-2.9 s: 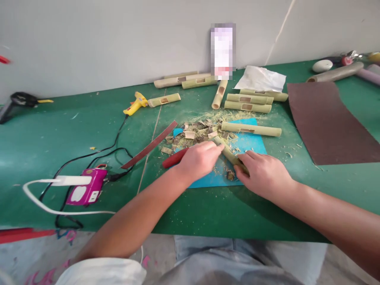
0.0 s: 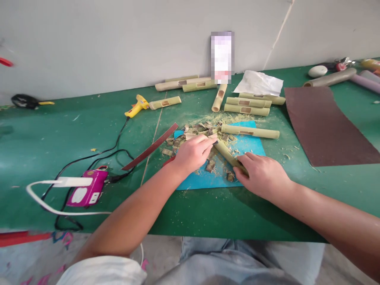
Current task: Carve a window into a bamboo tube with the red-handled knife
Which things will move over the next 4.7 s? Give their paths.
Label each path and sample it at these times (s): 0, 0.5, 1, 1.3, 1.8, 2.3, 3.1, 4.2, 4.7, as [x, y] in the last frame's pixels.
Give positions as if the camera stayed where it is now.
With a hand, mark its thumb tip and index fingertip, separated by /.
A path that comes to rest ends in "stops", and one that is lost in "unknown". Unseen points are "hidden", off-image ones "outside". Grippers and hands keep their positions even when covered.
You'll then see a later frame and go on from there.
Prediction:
small piece of sandpaper: [214, 142] [217, 147] [213, 140] [212, 141] [212, 141] [216, 146] [214, 142] [222, 153] [223, 154]
left hand: [212, 145]/[217, 140] [216, 147]/[219, 143] [210, 142]/[216, 137] [210, 141]/[216, 139] [209, 140]/[214, 136] [215, 147]/[219, 143] [212, 144]/[217, 138] [221, 156]/[227, 151] [223, 156]/[227, 152]

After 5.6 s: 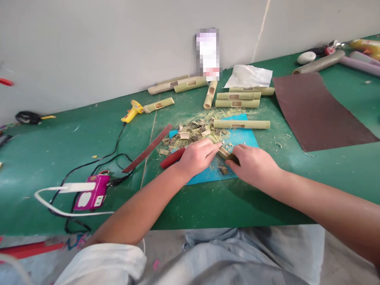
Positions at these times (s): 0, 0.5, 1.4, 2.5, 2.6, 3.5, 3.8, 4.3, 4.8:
left hand: [219, 151]/[222, 146] [220, 151]/[223, 146] [220, 151]/[223, 144] [215, 146]/[217, 142] [213, 145]/[216, 142] [211, 144]/[214, 140] [208, 141]/[212, 136] [213, 147]/[216, 143] [214, 150]/[218, 146]

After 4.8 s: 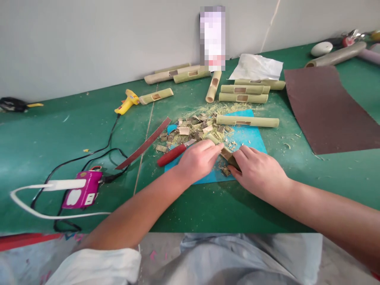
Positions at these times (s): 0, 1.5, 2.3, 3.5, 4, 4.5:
left hand: [218, 148]/[221, 143] [215, 145]/[219, 141] [212, 140]/[215, 136] [226, 157]/[231, 150] [217, 149]/[222, 142] [214, 146]/[218, 138]

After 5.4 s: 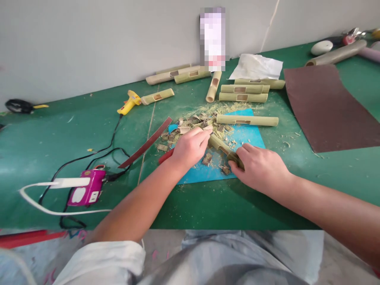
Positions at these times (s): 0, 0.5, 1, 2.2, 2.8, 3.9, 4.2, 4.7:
green bamboo tube with a cut window: [226, 150] [227, 151] [227, 150] [238, 144] [239, 148] [232, 152] [230, 151] [229, 151]
small piece of sandpaper: [210, 134] [210, 136] [211, 138] [205, 133] [208, 136] [215, 140] hidden hidden
left hand: [209, 137]/[214, 131] [214, 145]/[217, 140] [209, 140]/[214, 134] [203, 137]/[209, 130] [205, 138]/[213, 135] [214, 140]/[218, 136] [220, 145]/[223, 141] [218, 144]/[221, 142]
right hand: [233, 160]/[241, 161] [233, 161]/[240, 160] [229, 156]/[237, 151] [225, 127]/[229, 128] [260, 142]/[260, 143] [242, 166]/[248, 161] [235, 162]/[242, 161] [234, 162]/[242, 162]

